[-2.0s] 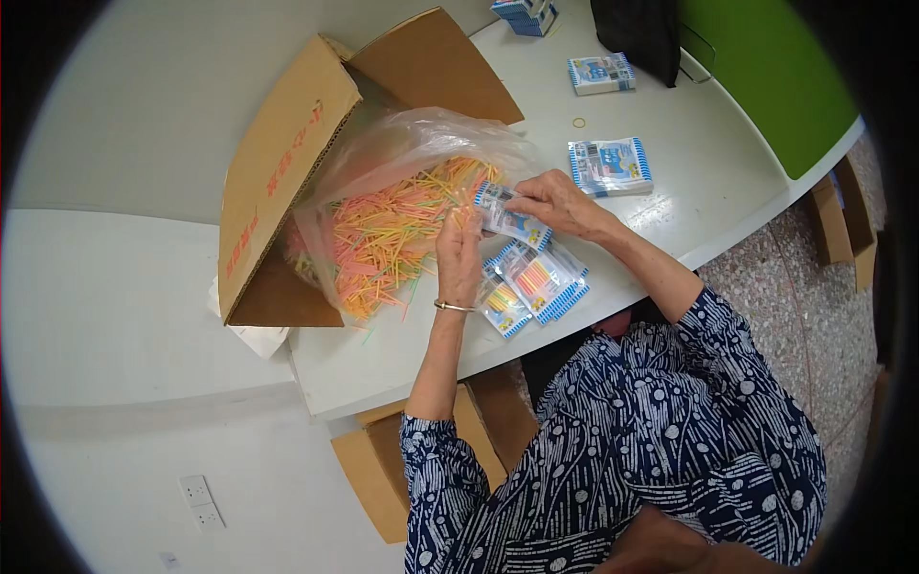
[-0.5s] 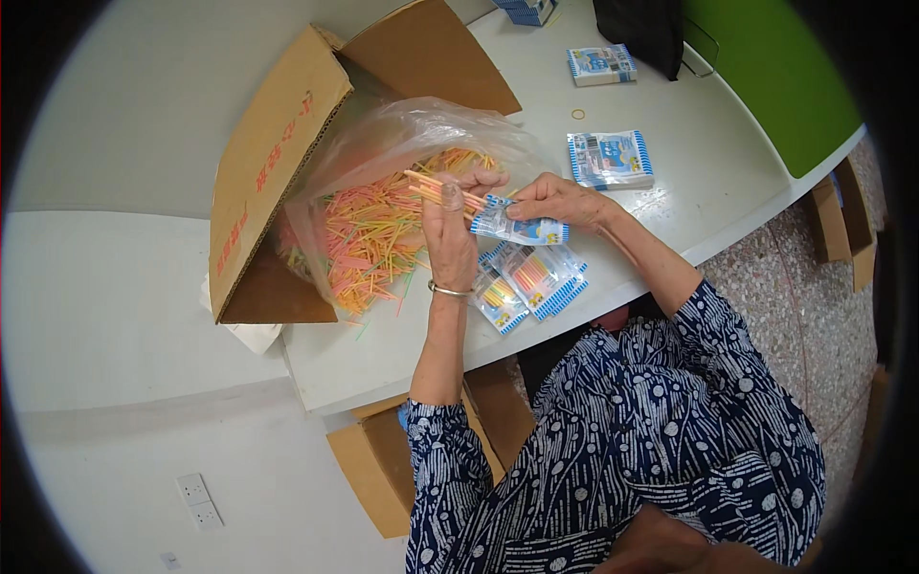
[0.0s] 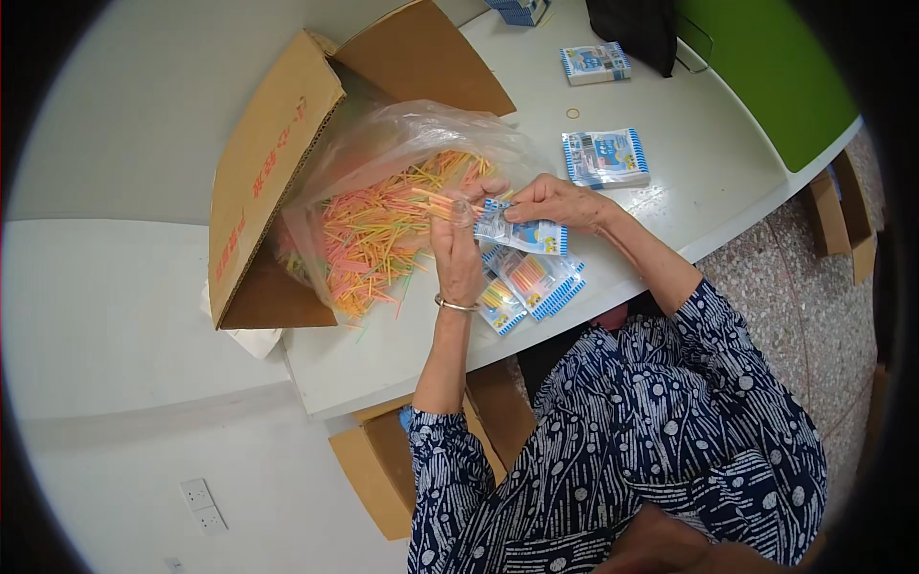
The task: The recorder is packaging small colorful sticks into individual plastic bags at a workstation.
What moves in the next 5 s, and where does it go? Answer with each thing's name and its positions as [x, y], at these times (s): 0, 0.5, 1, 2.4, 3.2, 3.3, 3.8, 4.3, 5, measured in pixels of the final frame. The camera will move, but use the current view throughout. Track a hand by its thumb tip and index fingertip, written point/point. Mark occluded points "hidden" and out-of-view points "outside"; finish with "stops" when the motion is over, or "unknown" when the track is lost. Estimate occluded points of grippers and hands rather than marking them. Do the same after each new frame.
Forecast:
blue-and-white plastic bag: [520, 228] [519, 232] [520, 237] [502, 218] [540, 194] [543, 193] [533, 200] [528, 206] [545, 200]
bunch of colorful sticks: [442, 204] [436, 208] [449, 205] [509, 224] [543, 204] [546, 203] [535, 210] [532, 216] [546, 210]
left hand: [459, 198]/[483, 187] [446, 198]/[472, 188] [458, 200]/[479, 188] [496, 200]/[483, 171] [461, 186]/[460, 183] [469, 181]/[466, 179] [446, 177]/[439, 174] [421, 171]/[420, 164] [367, 268]/[367, 263]
right hand: [509, 215]/[502, 226] [509, 218]/[501, 229] [509, 226]/[501, 235] [515, 229]/[506, 226] [547, 202]/[549, 214] [547, 199]/[548, 212] [537, 205]/[535, 216] [532, 210]/[531, 223] [549, 202]/[551, 218]

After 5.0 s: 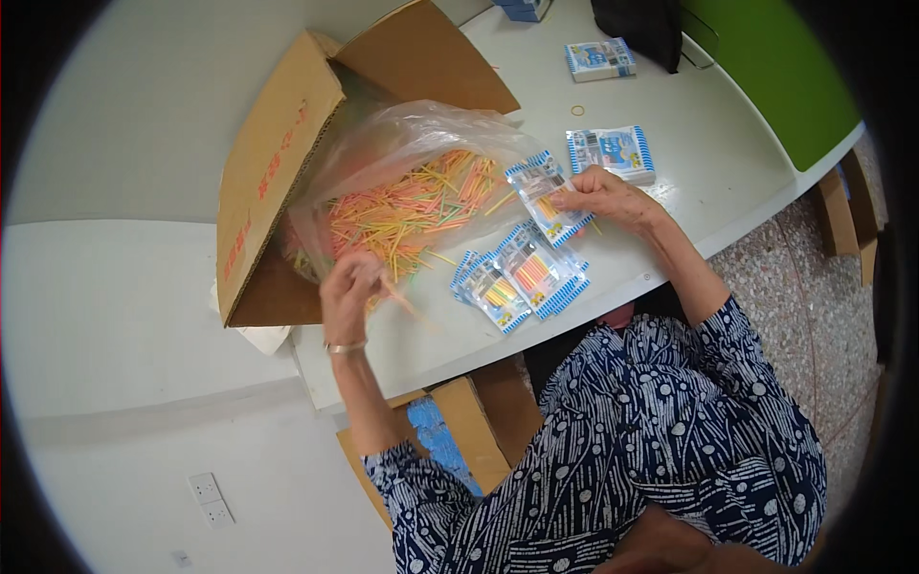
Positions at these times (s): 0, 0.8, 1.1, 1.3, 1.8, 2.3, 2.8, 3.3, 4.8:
blue-and-white plastic bag: [549, 198] [567, 197] [564, 201] [563, 205] [568, 200] [547, 220] [544, 235] [520, 263] [527, 275]
bunch of colorful sticks: [550, 208] [568, 207] [564, 211] [564, 215] [569, 210] [547, 229] [543, 244] [526, 274] [528, 280]
single yellow stick: [500, 204] [500, 204] [493, 198] [488, 195] [477, 186] [465, 178] hidden hidden hidden
left hand: [372, 267]/[372, 262] [485, 207]/[490, 199] [502, 201]/[500, 194] [500, 199]/[498, 193] [512, 198]/[513, 191] [451, 175]/[444, 163] [504, 209]/[508, 203] [508, 249]/[501, 237] [455, 177]/[439, 164]
right hand: [553, 200]/[555, 216] [573, 202]/[575, 215] [567, 201]/[571, 220] [568, 209]/[563, 220] [572, 202]/[572, 218] [552, 224]/[552, 236] [543, 243]/[539, 249] [564, 219]/[564, 199] [611, 129]/[617, 128]

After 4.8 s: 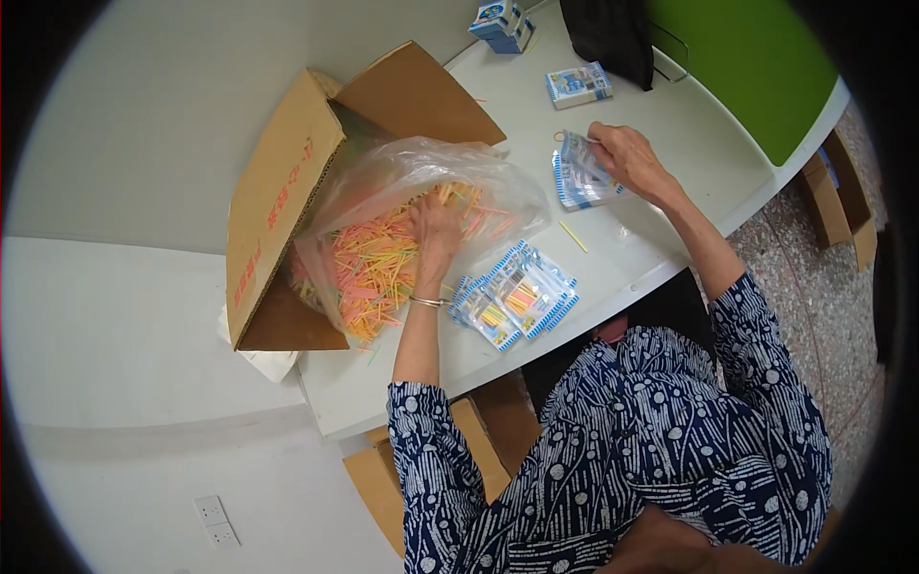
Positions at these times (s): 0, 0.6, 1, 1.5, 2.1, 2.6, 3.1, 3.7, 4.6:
blue-and-white plastic bag: [589, 166] [514, 232] [501, 225] [499, 233] [491, 224] [494, 230] [505, 237] [509, 242] [516, 244]
bunch of colorful sticks: hidden [434, 218] [436, 218] [431, 217] [423, 214] [423, 215] [433, 212] [443, 216] [451, 211]
left hand: [453, 206]/[438, 194] [411, 201]/[422, 197] [420, 197]/[427, 194] [411, 200]/[420, 195] [403, 198]/[411, 193] [408, 203]/[416, 198] [412, 198]/[425, 194] [446, 207]/[458, 204] [467, 207]/[488, 201]
right hand: [594, 151]/[600, 149] [513, 227]/[507, 226] [502, 222]/[501, 228] [495, 221]/[502, 221] [490, 218]/[505, 215] [489, 219]/[493, 219] [494, 229]/[494, 239] [497, 234]/[495, 243] [502, 232]/[496, 241]

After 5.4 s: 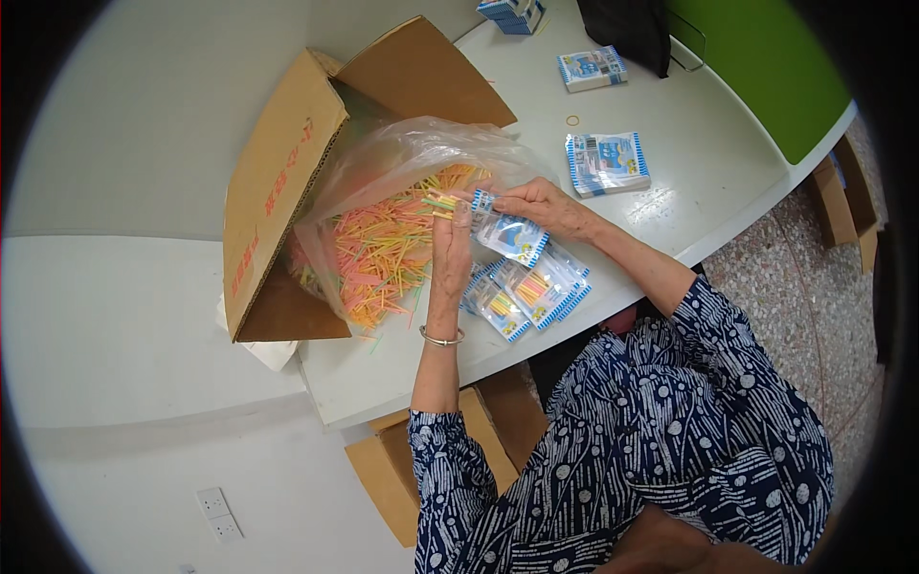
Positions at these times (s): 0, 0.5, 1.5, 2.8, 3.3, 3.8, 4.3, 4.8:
blue-and-white plastic bag: [508, 230] [479, 209] [485, 213] [524, 281] stops
blue-and-white plastic bag: [606, 161] [606, 161] [606, 161] [606, 161] [598, 157] [585, 185] [568, 214] [567, 225]
bunch of colorful sticks: [447, 204] [423, 186] [489, 216] [526, 286] stops
left hand: [467, 202]/[479, 195] [431, 182]/[431, 167] [476, 195]/[461, 172] [456, 203]/[448, 176] [443, 216]/[436, 192] [442, 222]/[433, 188] [431, 223]/[430, 194] [433, 218]/[429, 195]
right hand: [498, 206]/[484, 208] [472, 186]/[462, 196] [484, 226]/[481, 228] [601, 147]/[600, 123] [609, 143]/[612, 132] [585, 172]/[589, 169] [566, 199]/[572, 196] [561, 215]/[562, 213]

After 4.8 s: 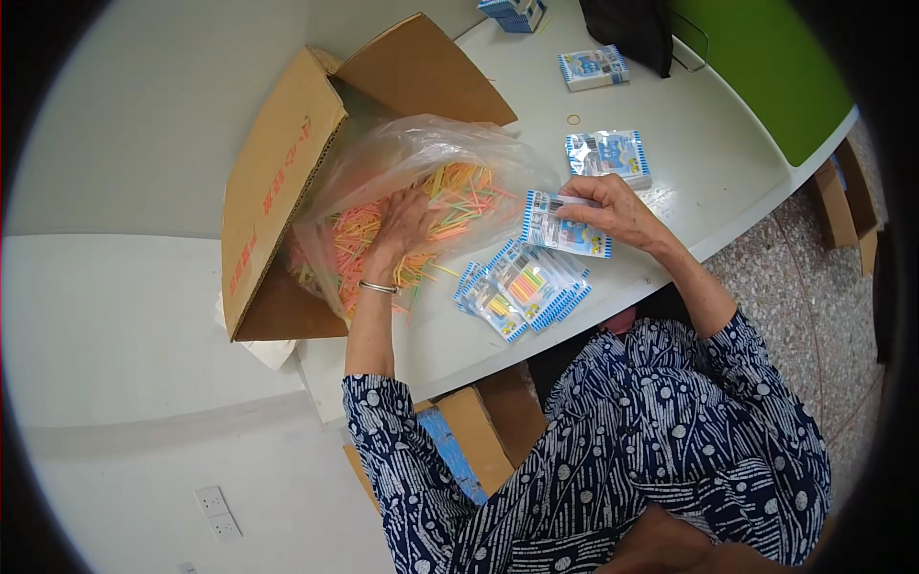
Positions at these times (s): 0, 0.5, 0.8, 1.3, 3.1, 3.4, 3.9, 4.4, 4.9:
blue-and-white plastic bag: [567, 224] [569, 228] [565, 229] [562, 230] [500, 223] [508, 226] [516, 231] [519, 238] [507, 223]
bunch of colorful sticks: hidden hidden hidden hidden [408, 207] [414, 202] [441, 206] [451, 206] [499, 216]
left hand: [432, 216]/[428, 193] [448, 189]/[437, 161] [454, 187]/[449, 156] [437, 180]/[430, 163] [413, 192]/[430, 190] [418, 186]/[436, 183] [452, 197]/[477, 184] [471, 200]/[491, 190] [477, 198]/[470, 185]
right hand: [561, 214]/[562, 212] [564, 219]/[567, 218] [561, 220]/[564, 220] [560, 219]/[569, 226] [499, 207]/[503, 221] [508, 212]/[503, 222] [517, 218]/[503, 215] [515, 222]/[502, 219] [510, 201]/[497, 200]

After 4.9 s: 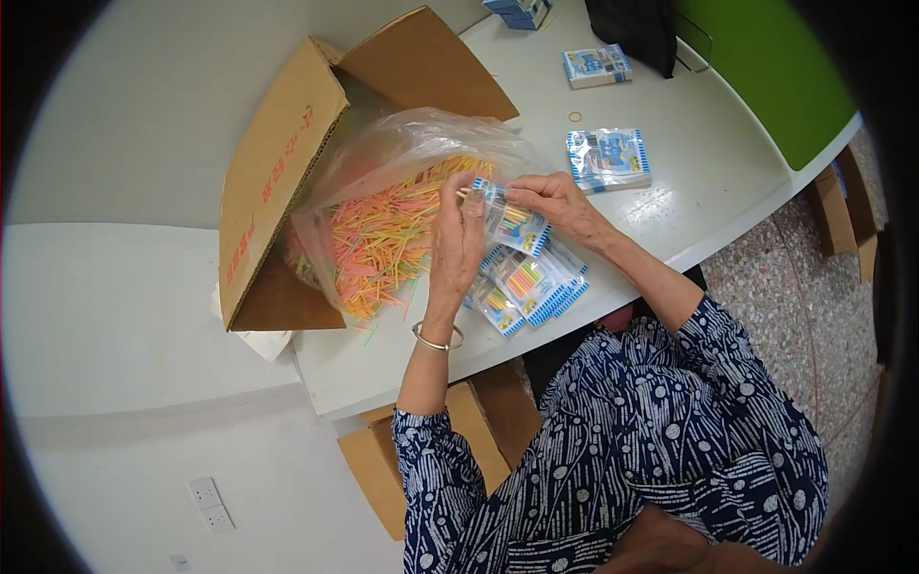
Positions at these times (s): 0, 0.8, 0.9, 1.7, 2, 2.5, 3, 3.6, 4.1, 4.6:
blue-and-white plastic bag: [507, 218] [510, 242] [512, 243] [518, 267] [520, 270] [527, 270] [534, 278] hidden hidden hidden
bunch of colorful sticks: [498, 211] [516, 245] [518, 246] [520, 273] [520, 275] [529, 275] [536, 283] hidden hidden hidden
pile of filled blue-and-white bags: [524, 286] [524, 286] [524, 286] [524, 286] [513, 280] [519, 280] [522, 287] [496, 275] [510, 267] [503, 264]
left hand: [477, 192]/[470, 180] [501, 221]/[494, 193] [503, 222]/[495, 193] [469, 302]/[440, 285] [501, 301]/[461, 287] [507, 287]/[477, 272] [531, 293]/[512, 266] [484, 282]/[477, 262] [480, 276]/[505, 244] [482, 300]/[464, 239]
right hand: [510, 197]/[497, 196] [512, 257]/[509, 257] [513, 258]/[510, 258] [542, 265]/[565, 228] [536, 280]/[548, 227] [540, 279]/[541, 233] [547, 291]/[540, 231] [545, 292]/[532, 249] [542, 296]/[525, 214] [535, 297]/[516, 230]

